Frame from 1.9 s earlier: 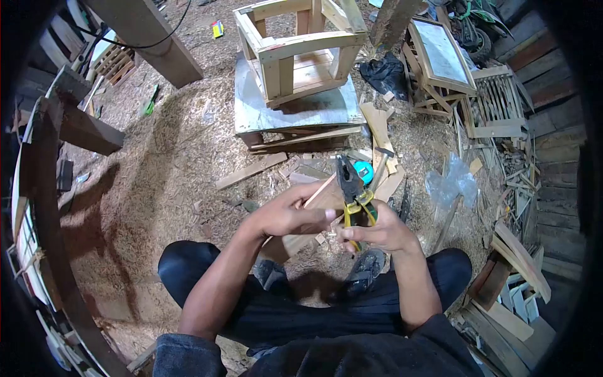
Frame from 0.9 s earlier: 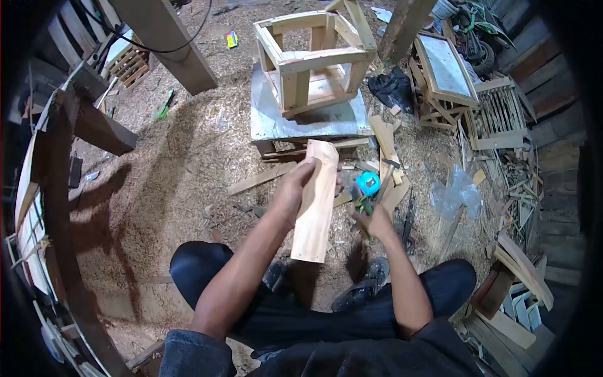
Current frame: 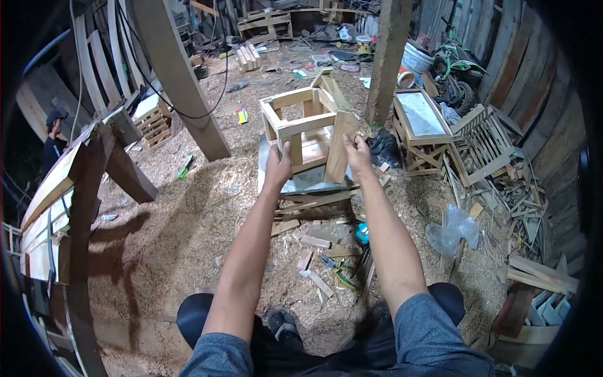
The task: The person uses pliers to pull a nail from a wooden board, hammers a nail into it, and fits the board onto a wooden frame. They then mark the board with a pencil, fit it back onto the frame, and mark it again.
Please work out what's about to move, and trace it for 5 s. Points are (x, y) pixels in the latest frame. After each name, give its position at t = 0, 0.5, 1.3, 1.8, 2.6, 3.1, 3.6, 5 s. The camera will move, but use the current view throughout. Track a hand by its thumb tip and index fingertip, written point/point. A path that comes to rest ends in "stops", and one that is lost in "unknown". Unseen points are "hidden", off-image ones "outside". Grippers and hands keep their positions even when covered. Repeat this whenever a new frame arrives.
wide flat wooden board: (340, 147) (333, 144) (315, 158) (310, 168) (313, 165) (311, 166) (310, 161) (297, 164)
wooden chair-like frame: (307, 127) (294, 138) (291, 148) (292, 151) stops
left hand: (288, 142)/(286, 143) (259, 125)/(265, 142) (260, 141)/(260, 147) (262, 144)/(262, 153) (254, 131)/(244, 128) (311, 131)/(305, 113) (290, 90)/(295, 94) (271, 118)/(270, 122)
right hand: (344, 135)/(342, 135) (331, 124)/(334, 125) (304, 152)/(329, 130) (298, 156)/(323, 133) (297, 153)/(345, 133) (293, 161)/(344, 136) (296, 168)/(324, 152) (287, 176)/(311, 157)

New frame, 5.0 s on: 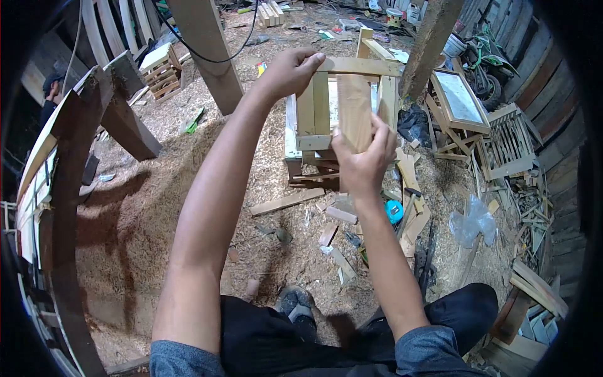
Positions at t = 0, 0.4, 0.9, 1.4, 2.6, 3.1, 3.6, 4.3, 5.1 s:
wide flat wooden board: (354, 123) (357, 104) (360, 109) (349, 221) (347, 239) (353, 232) (342, 220) (365, 216) (351, 197)
wooden chair-like frame: (344, 106) (332, 91) (328, 105) (334, 101) stops
short narrow wood strip: (373, 228) (373, 228) (373, 228) (373, 228) (361, 223) (356, 215) (347, 212) (405, 177) (367, 197)
left hand: (325, 63)/(319, 69) (308, 53)/(294, 45) (299, 66)/(298, 57) (337, 218)/(338, 212) (341, 219)/(342, 222) (349, 222)/(351, 223) (343, 225)/(345, 207) (344, 262)/(344, 220) (349, 204)/(354, 197)
right hand: (340, 136)/(372, 117) (344, 102)/(374, 87) (347, 93)/(373, 80) (343, 235)/(362, 218) (371, 218)/(361, 220) (361, 221)/(364, 218) (349, 229)/(355, 216) (401, 187)/(399, 183) (361, 211)/(372, 200)

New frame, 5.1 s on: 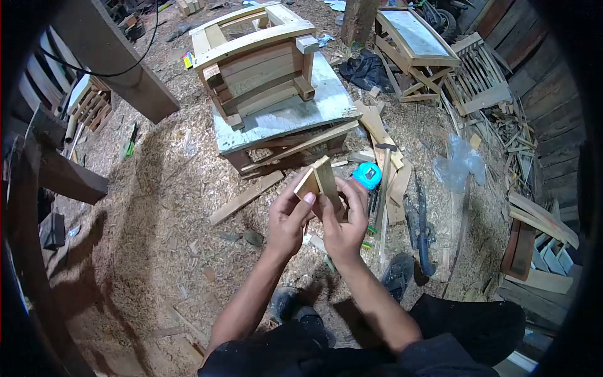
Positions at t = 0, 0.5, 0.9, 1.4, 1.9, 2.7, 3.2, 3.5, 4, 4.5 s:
wide flat wooden board: (309, 185) (300, 197) (298, 197) (311, 208) (319, 205) (304, 195) (300, 198) (300, 197) (300, 188) (276, 160)
short narrow wood strip: (328, 185) (324, 195) (316, 195) (303, 199) (309, 194) (294, 186) (294, 190) (294, 188) (292, 177) (249, 143)
left hand: (309, 195)/(314, 182) (311, 201)/(315, 194) (307, 201)/(309, 191) (286, 208)/(276, 181) (290, 206)/(290, 183) (265, 200)/(261, 175) (265, 204)/(259, 183) (267, 203)/(261, 185) (268, 192)/(260, 175) (227, 147)/(219, 126)
right hand: (327, 198)/(338, 181) (324, 208)/(334, 188) (323, 215)/(333, 191) (322, 215)/(322, 187) (330, 206)/(324, 181) (325, 197)/(328, 177) (333, 198)/(327, 178) (335, 197)/(326, 177) (329, 186)/(322, 163) (297, 72)/(317, 48)

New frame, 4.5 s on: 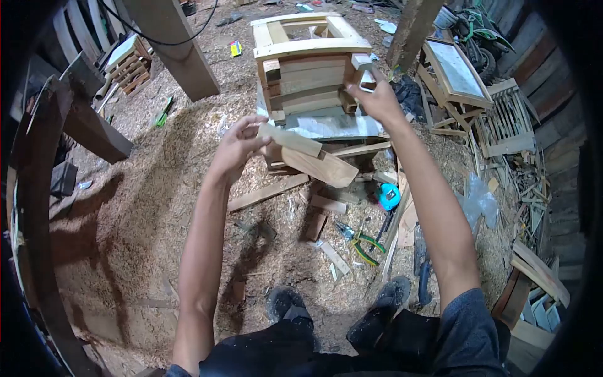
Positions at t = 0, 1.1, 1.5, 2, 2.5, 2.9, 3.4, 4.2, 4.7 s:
wide flat wooden board: (311, 162) (215, 242) (238, 258) (308, 159) (340, 136) (340, 137) (335, 131) (332, 113) (328, 110)
wooden chair-like frame: (309, 68) (172, 184) (181, 198) stops
short narrow wood strip: (290, 140) (196, 238) (222, 252) (301, 140) (338, 106) (333, 105) (323, 114) (323, 125) (320, 118)
left hand: (267, 139)/(264, 117) (186, 246)/(177, 237) (206, 262)/(185, 254) (290, 143)/(282, 129) (325, 100)/(319, 90) (321, 106)/(329, 82) (307, 122)/(302, 114) (322, 140)/(306, 130) (320, 119)/(310, 118)
right hand: (346, 85)/(367, 66) (215, 176)/(205, 175) (232, 210)/(231, 204) (318, 159)/(316, 136) (339, 112)/(346, 99) (334, 119)/(338, 109) (363, 148)/(356, 120) (338, 120)/(343, 114) (335, 119)/(336, 111)

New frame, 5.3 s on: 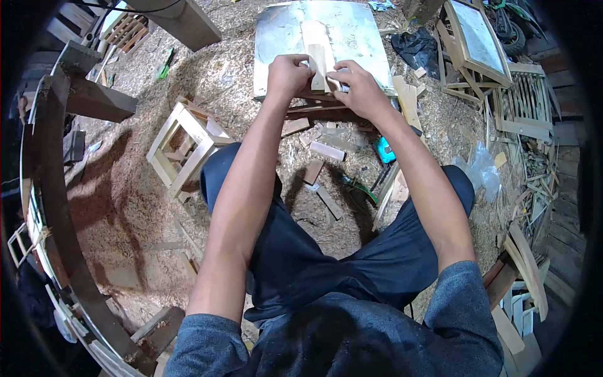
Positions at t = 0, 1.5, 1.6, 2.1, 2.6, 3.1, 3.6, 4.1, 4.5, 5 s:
left hand: (311, 71)/(306, 59) (310, 73)/(305, 69) (311, 73)/(305, 69) (310, 75)/(303, 63) (311, 76)/(305, 67) (311, 76)/(305, 67) (311, 76)/(305, 68) (309, 71)/(301, 68) (309, 118)/(303, 113) (360, 165)/(360, 159)
right hand: (337, 91)/(328, 74) (327, 88)/(325, 76) (326, 89)/(325, 76) (327, 90)/(325, 76) (326, 89)/(322, 70) (330, 86)/(321, 70) (324, 86)/(322, 69) (326, 83)/(326, 67) (348, 123)/(350, 115) (380, 179)/(381, 181)

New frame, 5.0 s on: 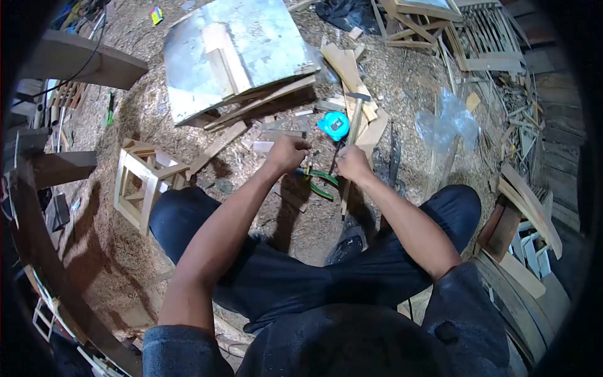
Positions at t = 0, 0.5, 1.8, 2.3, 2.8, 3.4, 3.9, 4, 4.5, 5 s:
black pencil: (334, 157) (344, 149) (329, 184) (277, 29) (226, 19) (229, 51) (230, 54) (231, 52) (233, 59) (227, 82)
left hand: (307, 153)/(307, 146) (335, 148)/(334, 146) (194, 203)/(207, 196) (164, 97)/(166, 104) (197, 70)/(195, 83) (211, 73)/(210, 73) (218, 77)/(216, 81) (219, 77)/(217, 80) (220, 77)/(217, 78) (217, 78)/(208, 56)
right hand: (336, 159)/(338, 161) (343, 156)/(347, 154) (323, 230)/(321, 217) (266, 44)/(287, 56) (214, 39)/(228, 37) (223, 68)/(231, 63) (223, 72)/(230, 66) (222, 69)/(231, 65) (228, 76)/(235, 73) (240, 95)/(219, 65)

